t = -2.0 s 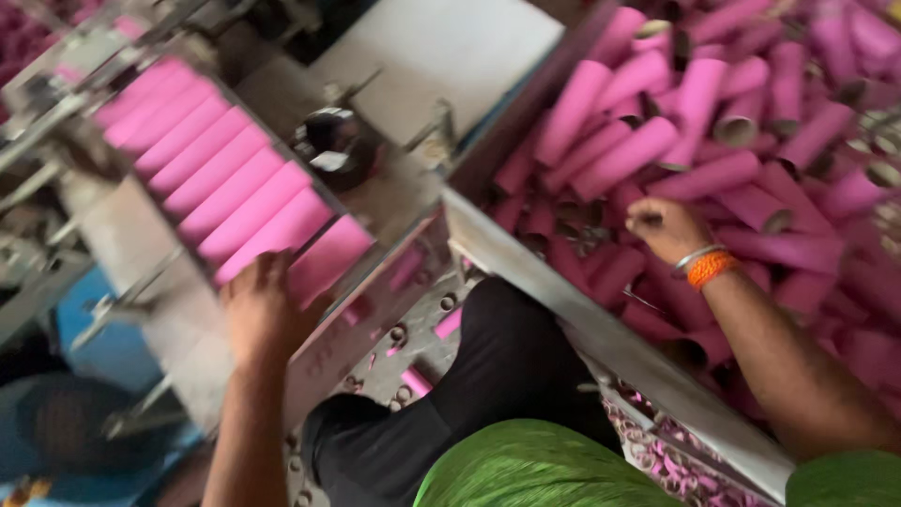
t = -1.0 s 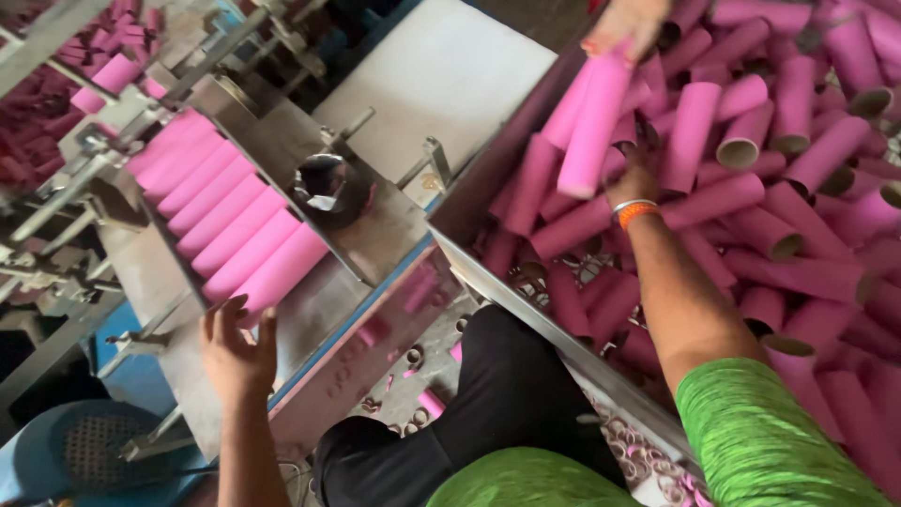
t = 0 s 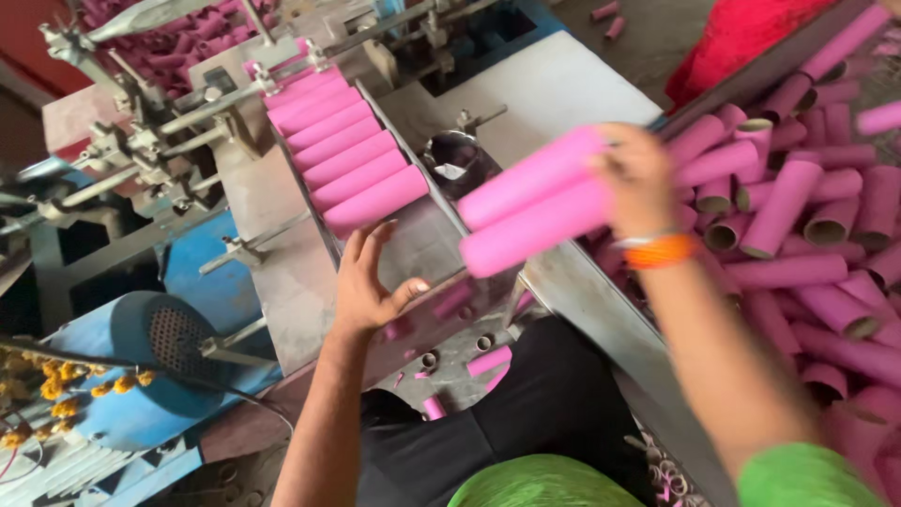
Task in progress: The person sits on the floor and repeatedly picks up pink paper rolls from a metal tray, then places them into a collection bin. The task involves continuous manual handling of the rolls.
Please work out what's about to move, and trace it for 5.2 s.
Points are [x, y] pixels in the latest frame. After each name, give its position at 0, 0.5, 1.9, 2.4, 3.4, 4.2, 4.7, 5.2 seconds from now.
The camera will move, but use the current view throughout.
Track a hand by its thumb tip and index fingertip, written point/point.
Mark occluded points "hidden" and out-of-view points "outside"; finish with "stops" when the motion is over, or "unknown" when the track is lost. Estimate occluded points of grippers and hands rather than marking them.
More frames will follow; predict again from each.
pink paper roll: [532, 177] [398, 225] [343, 130] stops
pink paper roll: [541, 228] [432, 250] [358, 149] stops
pink paper roll: hidden hidden hidden [642, 144] [396, 215] [375, 172] stops
pink paper roll: hidden hidden hidden [646, 198] [435, 242] [395, 207] stops
pink paper roll: hidden hidden hidden hidden hidden [706, 275] [729, 299] [718, 277]
left hand: [432, 283]/[395, 224] [427, 276]/[416, 237] [411, 252]/[392, 235] [412, 255]/[385, 232] [426, 269]/[412, 229] [402, 247]/[384, 223] stops
right hand: [596, 166]/[606, 141] [481, 210]/[490, 189] [666, 289]/[674, 270] [718, 147]/[734, 114] [634, 212]/[645, 202] [638, 273]/[655, 257] [715, 344]/[723, 331] [737, 306]/[736, 296]

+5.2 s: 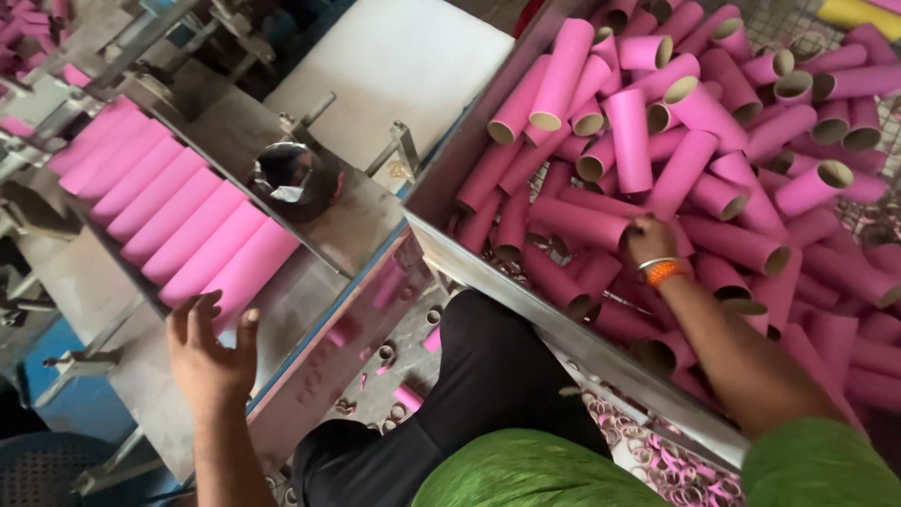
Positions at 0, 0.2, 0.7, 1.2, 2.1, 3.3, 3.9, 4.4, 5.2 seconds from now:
pink paper roll: [602, 206] [599, 143] [275, 249] [239, 284] [156, 234] stops
pink paper roll: [580, 224] [587, 175] [301, 275] [319, 282] [209, 257] stops
pink paper roll: hidden hidden hidden hidden hidden [485, 145] [276, 275] [193, 253] [193, 253]
pink paper roll: hidden hidden hidden hidden hidden [528, 190] [381, 222] [310, 275] [285, 287]
left hand: [255, 310]/[219, 294] [259, 316]/[219, 301] [306, 314]/[250, 261] [249, 300]/[212, 278] [270, 332]/[226, 298] [296, 319]/[247, 286] [294, 300]/[256, 275] [304, 320]/[260, 279] [275, 308]/[228, 288]
right hand: [628, 226]/[626, 217] [655, 160]/[648, 147] [320, 225]/[314, 217] [340, 238]/[332, 230] [603, 214]/[603, 206] [557, 159]/[544, 131] [389, 176]/[380, 170] [329, 235]/[306, 232] [562, 223]/[556, 195]

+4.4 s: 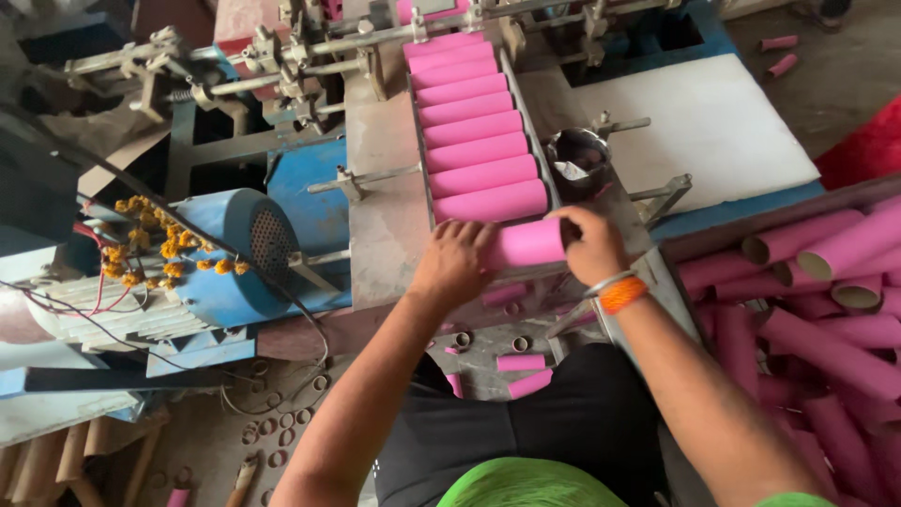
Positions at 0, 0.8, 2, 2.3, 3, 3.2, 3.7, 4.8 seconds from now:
pink paper roll: [518, 244] [522, 242] [482, 157] stops
pink paper roll: hidden hidden [695, 271] [543, 251] [485, 166] stops
pink paper roll: hidden hidden [681, 319] [729, 223] [511, 238] [497, 244] [493, 223] [466, 160]
left hand: [497, 274]/[495, 220] [495, 250]/[480, 210] [608, 347]/[609, 279] [515, 272]/[514, 225] [498, 273]/[494, 219] [474, 277]/[476, 231] [488, 252]/[485, 207] [561, 331]/[544, 251]
right hand: [567, 228]/[554, 212] [738, 371]/[753, 344] [780, 309]/[760, 283] [795, 250]/[799, 239] [537, 243]/[545, 217] [629, 264]/[640, 243] [729, 434]/[763, 401] [740, 267]/[729, 255]

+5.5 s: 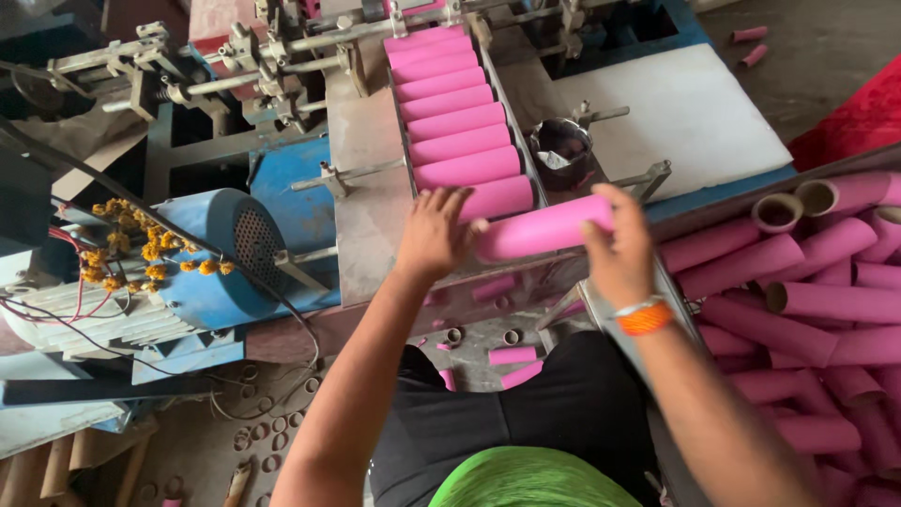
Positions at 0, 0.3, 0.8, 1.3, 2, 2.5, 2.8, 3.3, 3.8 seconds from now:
pink paper roll: [481, 200] [456, 168] stops
pink paper roll: [543, 230] [480, 229] [487, 223] [464, 186] stops
pink paper roll: hidden hidden hidden hidden [782, 262] [502, 229] [485, 223] [468, 200] [468, 200]
pink paper roll: hidden hidden hidden hidden [812, 244] [688, 230] [591, 242] [491, 248] [485, 226]
left hand: [485, 223]/[468, 185] [462, 262]/[455, 210] [474, 242]/[462, 196] [468, 246]/[454, 214] [503, 259]/[474, 198] [487, 262]/[475, 213] [478, 246]/[462, 201] [482, 278]/[478, 227] [477, 271]/[463, 224]
right hand: [584, 222]/[596, 189] [538, 228]/[554, 199] [755, 361]/[782, 350] [731, 245]/[776, 244] [879, 294]/[878, 275] [741, 226]/[746, 214] [646, 245]/[669, 199] [620, 240]/[625, 215] [681, 306]/[716, 282]

